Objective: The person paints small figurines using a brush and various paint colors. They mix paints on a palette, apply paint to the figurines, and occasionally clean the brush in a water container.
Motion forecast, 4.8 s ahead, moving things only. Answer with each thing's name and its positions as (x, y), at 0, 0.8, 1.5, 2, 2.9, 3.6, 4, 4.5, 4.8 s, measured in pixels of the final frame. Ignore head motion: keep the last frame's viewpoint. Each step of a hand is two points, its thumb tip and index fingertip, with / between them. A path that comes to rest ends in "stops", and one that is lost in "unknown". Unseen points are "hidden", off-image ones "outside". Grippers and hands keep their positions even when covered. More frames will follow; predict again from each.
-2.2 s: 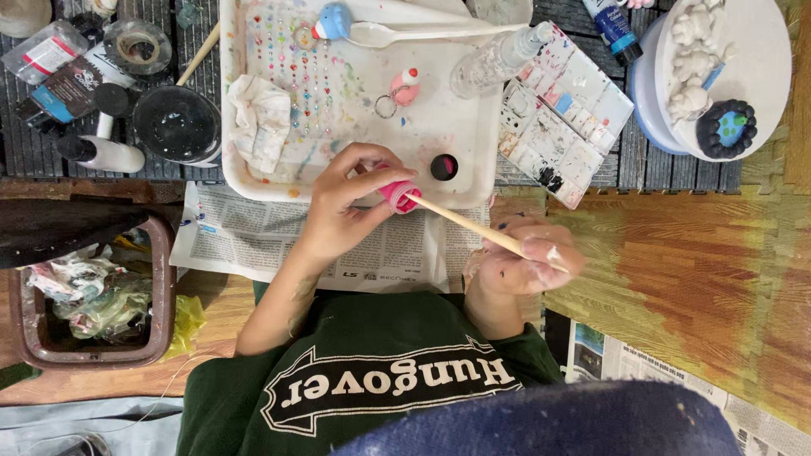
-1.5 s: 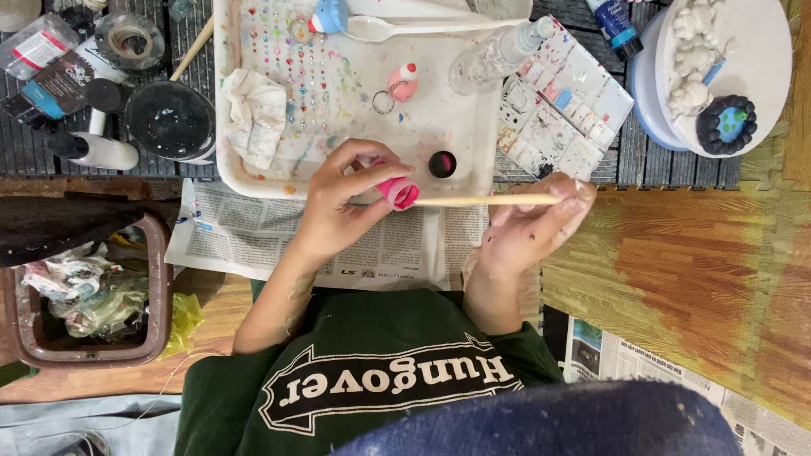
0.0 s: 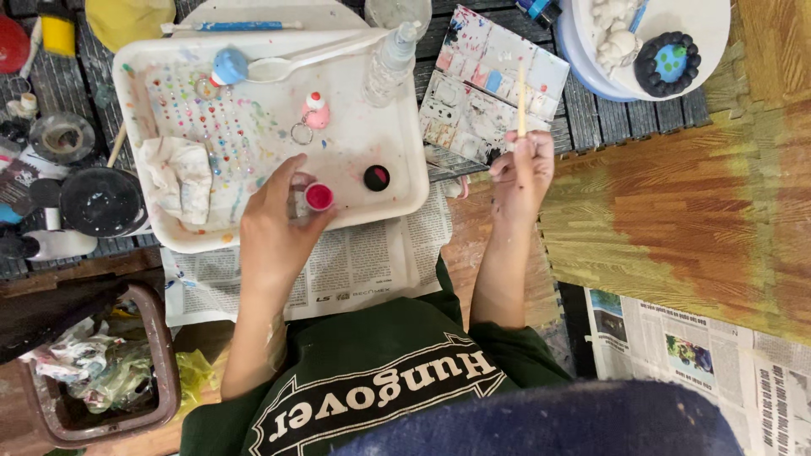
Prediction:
small pink paint jar: (317, 198) (309, 180) stops
pointed wooden stick: (522, 117) outside (476, 24) (478, 35) (483, 32) (494, 26) stops
clear spray bottle: (390, 66) (391, 53) (555, 30) (535, 28) (537, 38) (619, 43) (613, 100) (635, 62) (635, 62)
left hand: (337, 207)/(302, 154) outside (451, 32)/(450, 19) (454, 35)/(451, 26) (457, 23)/(457, 21) (461, 9)/(461, 10) (464, 2)/(463, 2) (476, 17)/(474, 3) (491, 37)/(484, 30)
right hand: (522, 140)/(524, 141) (379, 108)/(403, 30) (540, 59)/outside (533, 63)/(527, 5) (535, 68)/(529, 16) (587, 65)/(645, 20) (601, 98)/(670, 95) (557, 88)/(576, 76) (490, 51)/(509, 26)

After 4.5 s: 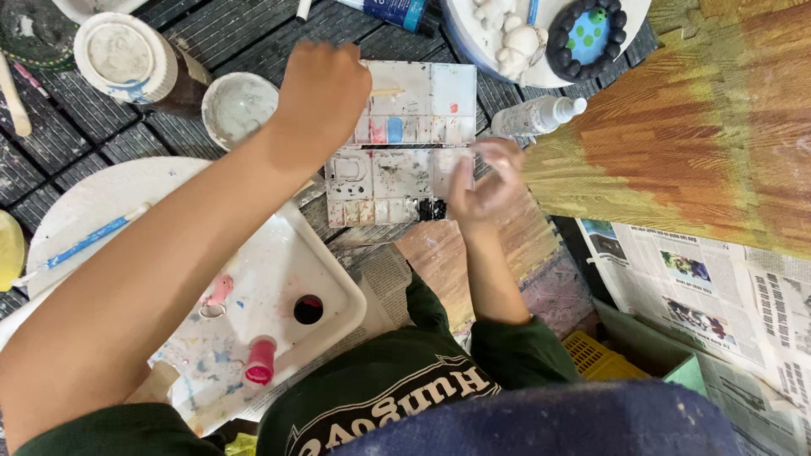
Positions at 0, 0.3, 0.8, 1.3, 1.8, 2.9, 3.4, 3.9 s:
pointed wooden stick: (376, 92) (379, 99) (429, 115) (441, 128) (446, 122) stops
left hand: (352, 98)/(343, 86) (377, 116)/(367, 107) (401, 106)/(372, 121) (289, 141)/(284, 131) (288, 160)/(288, 143) (288, 180)/(291, 161) (290, 183)/(286, 154) (285, 182)/(279, 151)
right hand: (465, 152)/(478, 150) (380, 149)/(387, 130) (436, 133)/(434, 126) (454, 139)/(453, 127) stops

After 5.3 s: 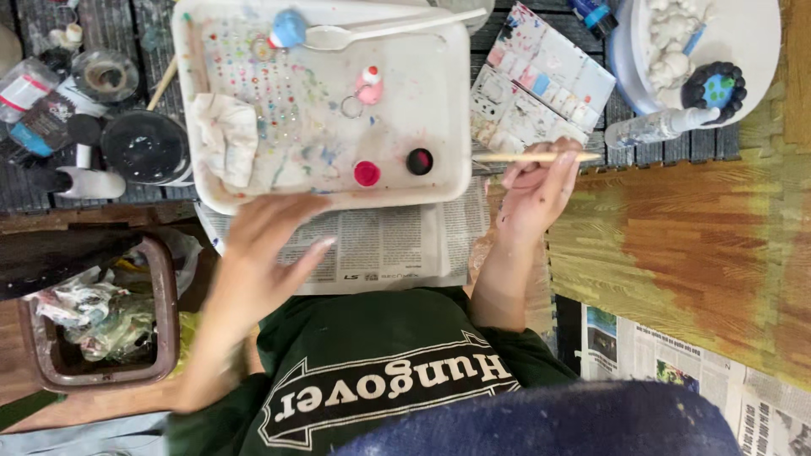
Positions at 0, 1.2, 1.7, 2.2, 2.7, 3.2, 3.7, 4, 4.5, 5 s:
black paint jar lid: (419, 161) (419, 161) (419, 161) (401, 191) (399, 192) (397, 192) (396, 191) (396, 192) (395, 190) (321, 187)
pointed wooden stick: (535, 157) (489, 195) (497, 211) (466, 240) (459, 236) (460, 228) (464, 223) (463, 222) (466, 210) (465, 192)
left hand: (333, 244)/(323, 202) (409, 210)/(404, 183) (411, 166)/(407, 137) (416, 193)/(380, 180) (412, 192)/(379, 186) (410, 190)/(379, 184) (410, 189)/(376, 181) (405, 193)/(380, 184) (406, 189)/(377, 180) (343, 198)/(305, 171)
right hand: (571, 151)/(556, 141) (489, 189)/(491, 181) (496, 207)/(496, 195) (453, 230)/(471, 226) (443, 224)/(460, 222) (446, 219)/(461, 214) (452, 215)/(462, 211) (448, 215)/(459, 209) (458, 205)/(465, 199) (472, 184)/(464, 187)

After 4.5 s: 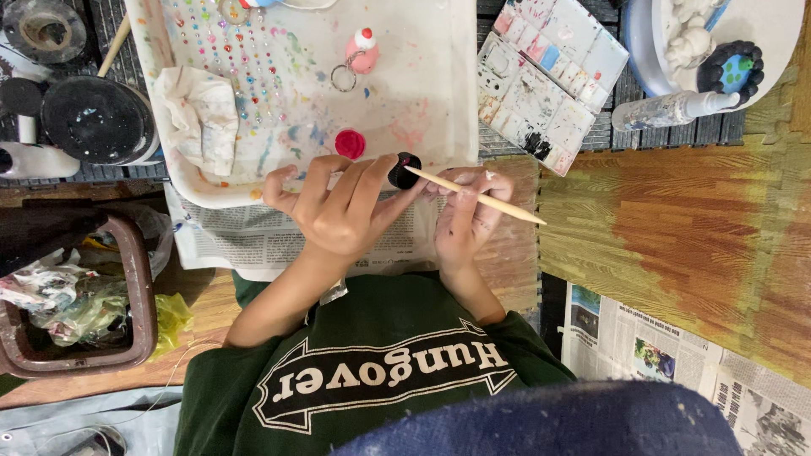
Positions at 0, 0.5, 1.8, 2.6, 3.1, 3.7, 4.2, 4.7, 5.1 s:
black paint jar lid: (404, 171) (324, 163) hidden hidden hidden hidden (301, 150) stops
pointed wooden stick: (476, 196) (477, 178) (423, 191) (430, 175) (433, 172) (458, 160) (546, 167) (606, 96) (603, 70)
left hand: (417, 171)/(386, 159) (348, 176)/(307, 145) (354, 170)/(346, 136) (352, 167)/(346, 136) (351, 168)/(345, 137) (353, 164)/(339, 124) (396, 175)/(368, 143) (443, 214)/(451, 191) (441, 212)/(452, 188)
right hand: (468, 191)/(475, 185) (486, 170)/(476, 172) (392, 168)/(406, 165) (398, 165)/(408, 158) (404, 160)/(414, 152) (454, 149)/(453, 145) (544, 159)/(544, 157) (605, 85)/(602, 88) (606, 63)/(601, 64)

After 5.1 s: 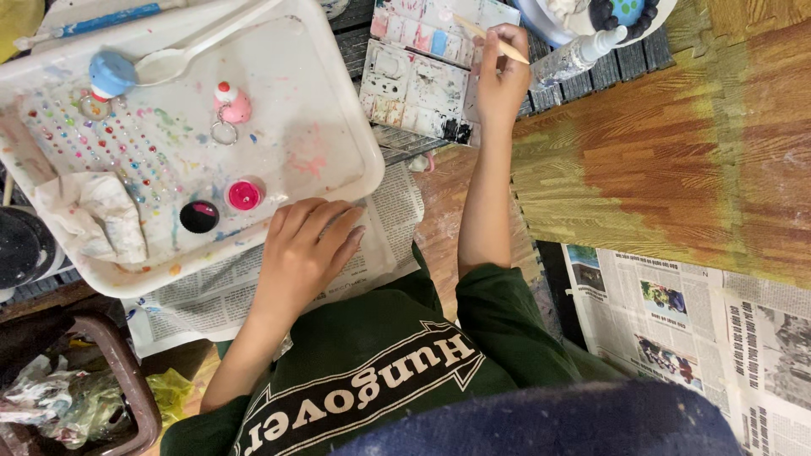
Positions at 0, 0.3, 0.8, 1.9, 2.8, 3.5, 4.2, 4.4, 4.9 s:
small pink paint jar: (245, 194) (245, 194) (245, 194) (245, 194) (245, 194) (245, 194) (253, 216) stops
pointed wooden stick: (492, 42) (494, 45) (487, 39) (491, 42) (497, 55) (391, 169) (332, 221) (326, 220) (328, 208)
left hand: (357, 234)/(355, 210) (355, 233)/(352, 210) (353, 234)/(350, 209) (352, 233)/(349, 210) (337, 251)/(334, 239) (259, 227)/(216, 199) (258, 230)/(223, 209) stops
right hand: (491, 35)/(488, 36) (485, 34)/(484, 36) (487, 33)/(487, 34) (485, 36)/(485, 37) (495, 52)/(496, 41) (388, 158)/(385, 162) (311, 225)/(316, 205) (305, 223)/(310, 205) (306, 209)/(306, 194)

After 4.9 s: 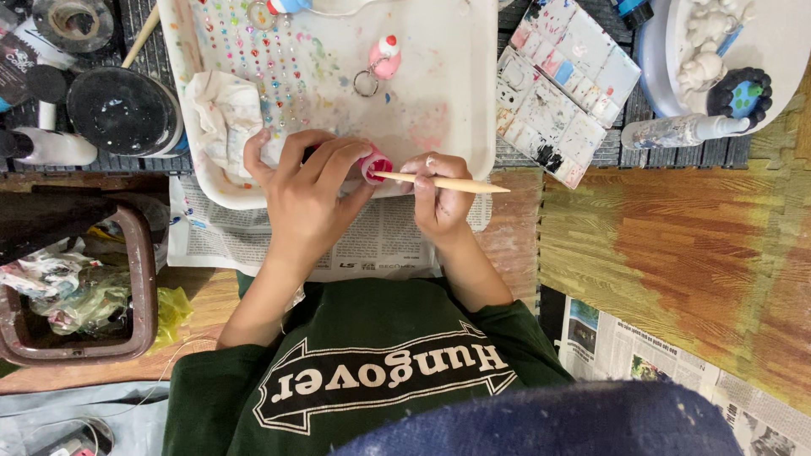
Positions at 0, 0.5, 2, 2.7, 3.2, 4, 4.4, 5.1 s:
small pink paint jar: (375, 166) (375, 167) (360, 145) stops
pointed wooden stick: (442, 182) (450, 167) (585, 138) (624, 79) (620, 86) (619, 88) (615, 87) (626, 82)
left hand: (373, 179)/(363, 151) (371, 181)/(365, 152) (388, 187)/(338, 121) (435, 212)/(443, 181) (433, 205)/(437, 174) stops
right hand: (423, 177)/(426, 163) (436, 163)/(438, 151) (598, 133)/(590, 127) (623, 72)/(620, 72) (611, 81)/(615, 73) (612, 79)/(611, 79) (611, 77)/(608, 78) (622, 74)/(618, 75)

